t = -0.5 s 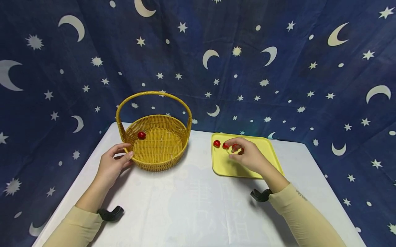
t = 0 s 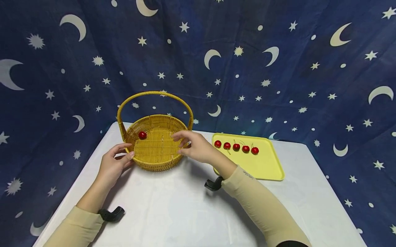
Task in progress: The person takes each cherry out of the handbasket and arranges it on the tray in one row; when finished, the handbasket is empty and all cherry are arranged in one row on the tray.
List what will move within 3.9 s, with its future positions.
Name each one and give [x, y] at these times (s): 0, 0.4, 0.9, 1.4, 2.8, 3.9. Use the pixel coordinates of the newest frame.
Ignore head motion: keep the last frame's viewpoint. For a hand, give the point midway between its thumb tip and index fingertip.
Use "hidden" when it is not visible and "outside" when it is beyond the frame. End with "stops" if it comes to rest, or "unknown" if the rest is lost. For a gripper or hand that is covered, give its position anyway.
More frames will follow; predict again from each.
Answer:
red cherry: [142, 135] [142, 135] [142, 135] [139, 140] [172, 146] [264, 150]
right hand: [175, 146] [150, 136] [143, 137] [139, 141] [171, 148] [265, 151]

